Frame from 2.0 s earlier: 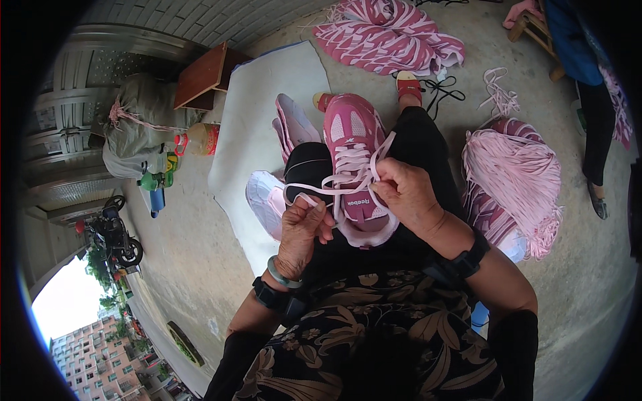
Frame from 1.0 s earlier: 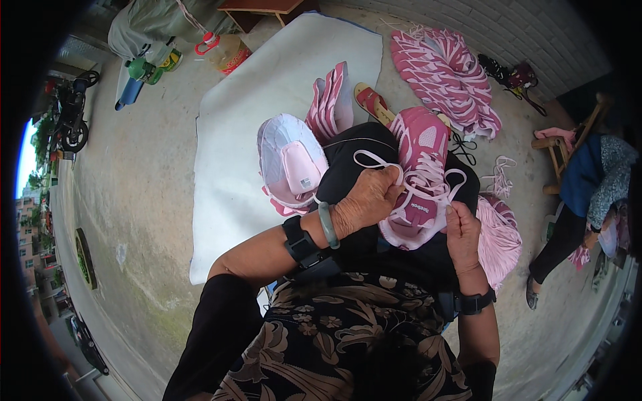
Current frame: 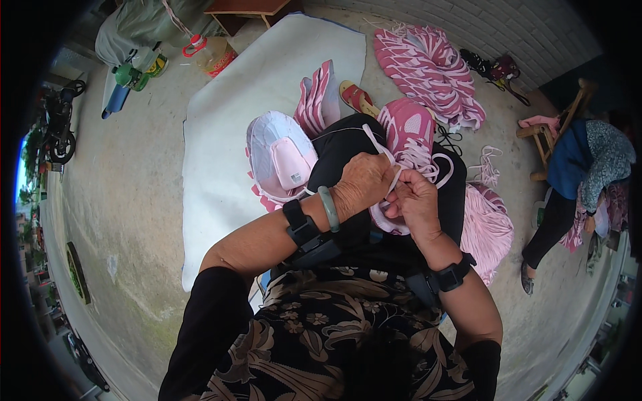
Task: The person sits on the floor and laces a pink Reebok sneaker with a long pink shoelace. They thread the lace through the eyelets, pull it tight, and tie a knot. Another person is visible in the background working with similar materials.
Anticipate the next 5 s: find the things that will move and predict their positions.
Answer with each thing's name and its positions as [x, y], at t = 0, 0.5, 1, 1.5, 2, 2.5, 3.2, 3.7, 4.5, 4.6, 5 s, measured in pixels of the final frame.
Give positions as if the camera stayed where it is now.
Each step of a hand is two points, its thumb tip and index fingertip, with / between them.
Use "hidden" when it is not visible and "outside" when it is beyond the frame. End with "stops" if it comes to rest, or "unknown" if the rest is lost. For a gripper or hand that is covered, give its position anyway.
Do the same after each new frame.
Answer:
pink Reebok sneaker upper: [407, 160] [406, 166] [404, 159] [403, 165] [402, 165] [405, 164] [393, 160] [388, 157] hidden hidden hidden
pink Reebok sneaker upper: [280, 155] [280, 155] [280, 155] [280, 155] [280, 155] [283, 155] [284, 102] [317, 117] [402, 163] stops
pink shoelace: [411, 163] [407, 173] [407, 162] [405, 175] [400, 176] [406, 177] [394, 167] [387, 164] hidden hidden hidden
left hand: [395, 167]/[386, 169] [378, 163]/[381, 169] [411, 198]/[414, 190] [370, 211]/[370, 210] [292, 192]/[291, 194] [268, 182]/[255, 172] [229, 111]/[229, 121] [257, 140]/[266, 139] [383, 241]/[393, 215] [388, 235]/[399, 208] [392, 214]/[398, 188]
right hand: [397, 181]/[392, 179] [451, 246]/[450, 246] [422, 200]/[429, 184] [425, 197]/[428, 186] [430, 186]/[429, 180] [424, 203]/[431, 192] [426, 184]/[428, 189] [415, 179]/[415, 177] [438, 184]/[440, 174] [437, 189]/[450, 170] [420, 189]/[429, 169]

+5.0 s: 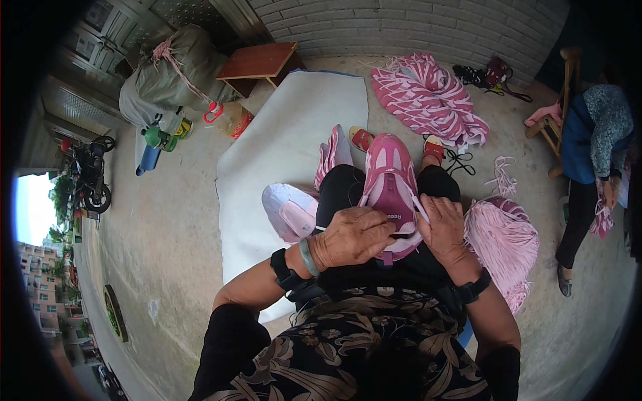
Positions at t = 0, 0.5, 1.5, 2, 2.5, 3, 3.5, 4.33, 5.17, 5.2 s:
pink Reebok sneaker upper: [390, 193] [401, 195] [417, 191] [417, 191] [417, 191] [417, 191] [417, 191] [418, 188] [394, 191] [395, 192]
pink shoelace: hidden hidden [471, 230] [483, 222] [483, 197] [455, 205] [440, 198] [474, 224] [449, 222] [449, 223]
left hand: [390, 244]/[391, 220] [379, 243]/[371, 205] [330, 175]/[333, 181] [457, 175]/[463, 199] [362, 160]/[352, 170] [400, 199]/[399, 198] [416, 196]/[410, 195] [415, 208]/[408, 207] [382, 200]/[373, 186] [381, 200]/[372, 186]
right hand: [419, 217]/[423, 197] [416, 235]/[420, 211] [477, 227]/[478, 225] [453, 237]/[463, 230] [572, 230]/[572, 232] [501, 211]/[506, 199] [448, 201]/[449, 200] [412, 209]/[416, 207] [398, 212]/[399, 211] [397, 213]/[399, 212]

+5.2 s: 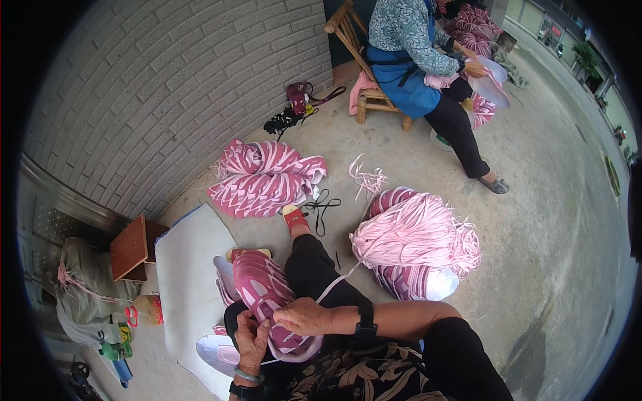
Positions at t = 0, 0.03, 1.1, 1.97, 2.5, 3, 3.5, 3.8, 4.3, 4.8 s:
pink shoelace: [327, 291] [328, 291] [403, 294] [403, 294] [403, 294] [324, 277] [332, 281] [289, 285] [292, 284] [296, 283]
left hand: [266, 321]/[253, 314] [266, 321]/[254, 315] [251, 319]/[249, 314] [251, 320]/[248, 317] [256, 324]/[249, 315] [264, 320]/[251, 310] [277, 322]/[255, 309] [269, 311]/[259, 306] [275, 308]/[263, 306] [276, 310]/[263, 306]
right hand: [280, 323]/[282, 320] [280, 324]/[282, 321] outside outside [271, 393]/[268, 393] [279, 314]/[278, 307] [292, 318]/[292, 313] [286, 293]/[284, 292] [281, 296]/[282, 295] [282, 299]/[284, 299]

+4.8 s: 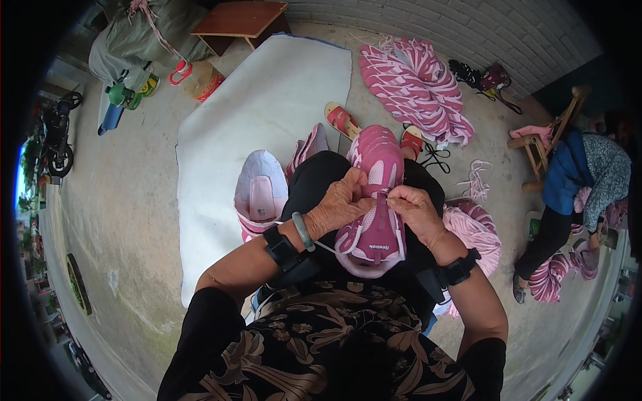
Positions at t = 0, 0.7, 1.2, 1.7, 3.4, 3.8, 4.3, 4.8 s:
pink Reebok sneaker upper: [375, 204] [375, 203] [372, 201] [376, 200] [353, 217] [343, 218] [362, 196] [373, 198]
pink shoelace: [383, 192] [380, 194] [382, 195] [346, 173] [318, 60] [333, 46] [370, 190] [376, 197]
left hand: [371, 203]/[365, 187] [374, 202]/[368, 184] [377, 202]/[380, 191] [275, 151]/[272, 151] unknown
right hand: [390, 201]/[391, 203] [394, 199]/[397, 198] [387, 195]/[388, 195] [405, 206]/[401, 195] [552, 199]/[552, 198] [544, 197]/[543, 198] [423, 201]/[418, 200] [393, 201]/[397, 199]

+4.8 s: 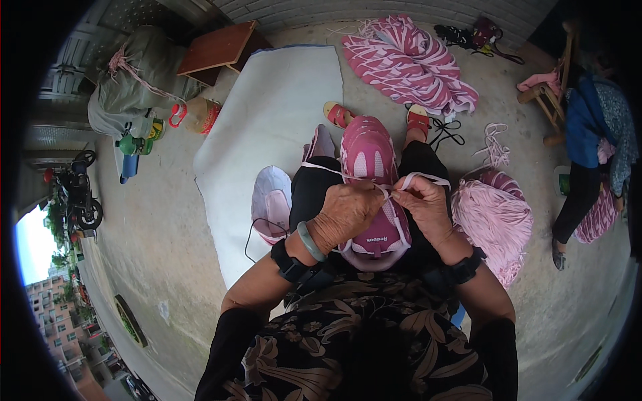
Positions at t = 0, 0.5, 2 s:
pink shoelace: [385, 188] [382, 178] [368, 175]
left hand: [380, 201]/[377, 198] [376, 191]/[372, 190] [354, 181]/[355, 173]
right hand: [394, 193]/[397, 190] [392, 178]/[397, 176] [375, 222]/[381, 184]

